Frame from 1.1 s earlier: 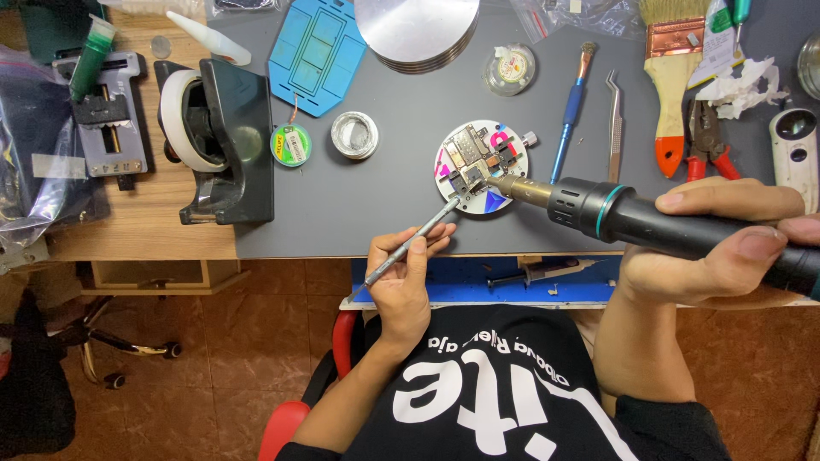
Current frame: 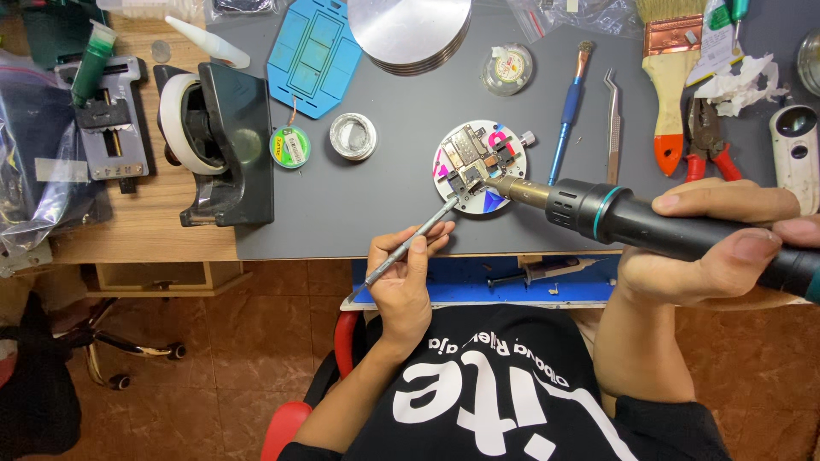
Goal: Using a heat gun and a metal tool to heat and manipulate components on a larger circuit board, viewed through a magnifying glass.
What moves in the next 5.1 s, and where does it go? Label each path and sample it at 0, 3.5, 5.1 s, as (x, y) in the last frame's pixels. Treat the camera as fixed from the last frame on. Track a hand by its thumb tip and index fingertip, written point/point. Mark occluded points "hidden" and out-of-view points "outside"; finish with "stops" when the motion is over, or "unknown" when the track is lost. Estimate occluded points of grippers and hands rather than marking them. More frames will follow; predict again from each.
black hot air gun: (653, 225) (714, 260) hidden
double-ended metal pry tool: (402, 248) (445, 252) (447, 170)
left hand: (418, 240)/(416, 234) (441, 256)/(441, 237) (451, 212)/(441, 181)
right hand: (766, 237)/(770, 216) outside/(782, 300) unknown

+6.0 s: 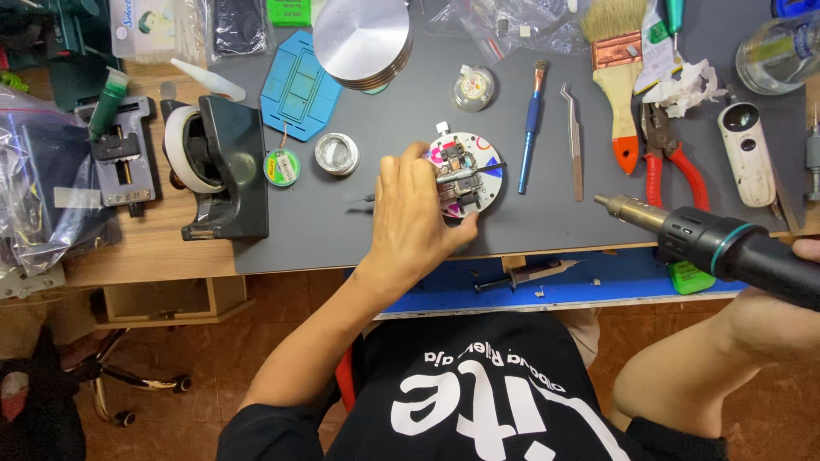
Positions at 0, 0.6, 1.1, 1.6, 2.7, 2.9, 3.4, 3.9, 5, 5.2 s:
black hot air gun: hidden (659, 223) (618, 221) (615, 223) (614, 219) (622, 217) (613, 221) (604, 222) stops
double-ended metal pry tool: (429, 184) (397, 204) (400, 273) (370, 243) (400, 257) (400, 257) (409, 264) stops
left hand: (471, 215)/(431, 170) (450, 227)/(405, 191) (411, 256)/(423, 248) (387, 241)/(404, 215) (421, 245)/(417, 236) (420, 245)/(416, 236) (430, 247)/(419, 239) (431, 245)/(422, 235) stops

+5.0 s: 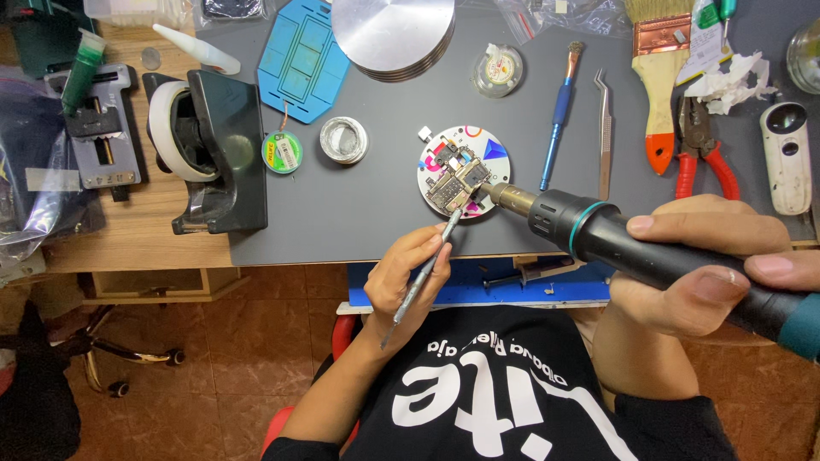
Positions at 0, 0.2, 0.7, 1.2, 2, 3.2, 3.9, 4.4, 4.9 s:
right hand: (732, 268)/(700, 239) (737, 271)/(734, 247) (719, 257)/(664, 233) (723, 258)/(671, 234) (723, 257)/(694, 235) (728, 254)/(669, 228) (746, 259)/(714, 240) (745, 260)/(712, 238) (748, 263)/(756, 248)

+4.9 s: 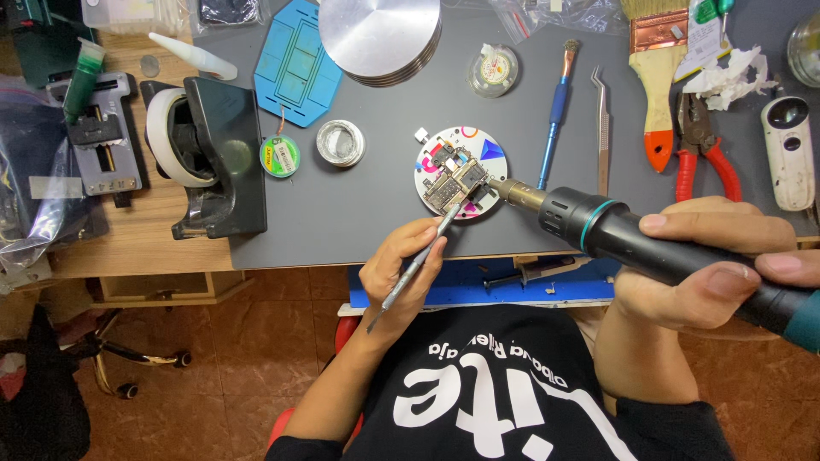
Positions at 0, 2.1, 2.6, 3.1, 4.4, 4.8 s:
black hot air gun: (650, 243) hidden (674, 251) (658, 253) stops
double-ended metal pry tool: (418, 259) (408, 241) (385, 176) stops
left hand: (442, 244)/(434, 233) (422, 242)/(418, 239) (406, 180)/(395, 172) (412, 178)/(402, 170) stops

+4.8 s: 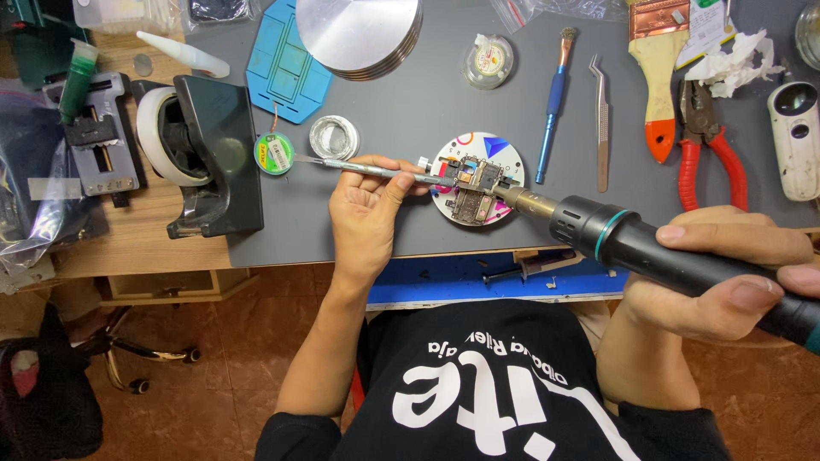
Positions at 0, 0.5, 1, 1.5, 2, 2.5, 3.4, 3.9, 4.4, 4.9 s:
right hand: (767, 280)/(764, 250) (768, 284)/(774, 259) (776, 286)/(779, 255) (763, 281)/(713, 252) (758, 278)/(715, 251) (763, 280)/(725, 251) (765, 279)/(714, 251) (769, 282)/(705, 253) (768, 283)/(743, 252) (769, 281)/(764, 259)

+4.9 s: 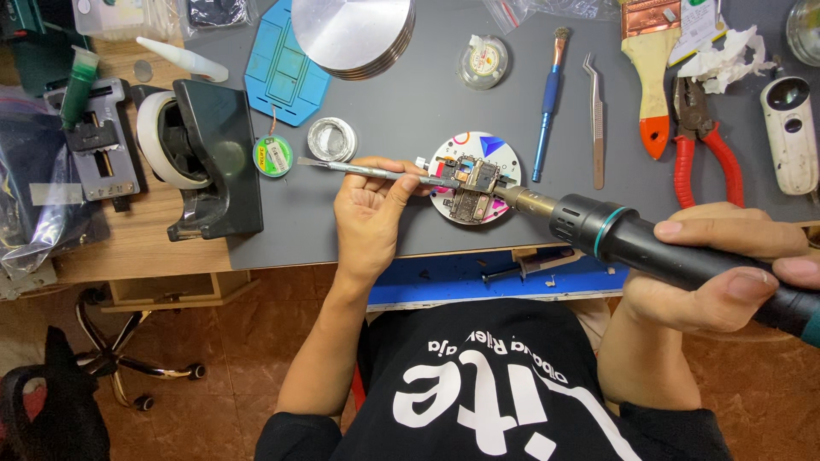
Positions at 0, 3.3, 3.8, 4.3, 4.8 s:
double-ended metal pry tool: (386, 174) (463, 326) (661, 209) (559, 200) (519, 216)
round white holder with circuit board: (474, 178) (474, 178) (474, 178) (428, 154) (431, 154)
left hand: (411, 178)/(399, 170) (484, 295)/(493, 285) (505, 224)/(423, 139) (457, 193)/(372, 129) (452, 193)/(371, 129)
right hand: (763, 271)/(759, 250) (720, 209)/(763, 180) (601, 176)/(582, 162) (491, 163)/(499, 153) (465, 174)/(467, 166)

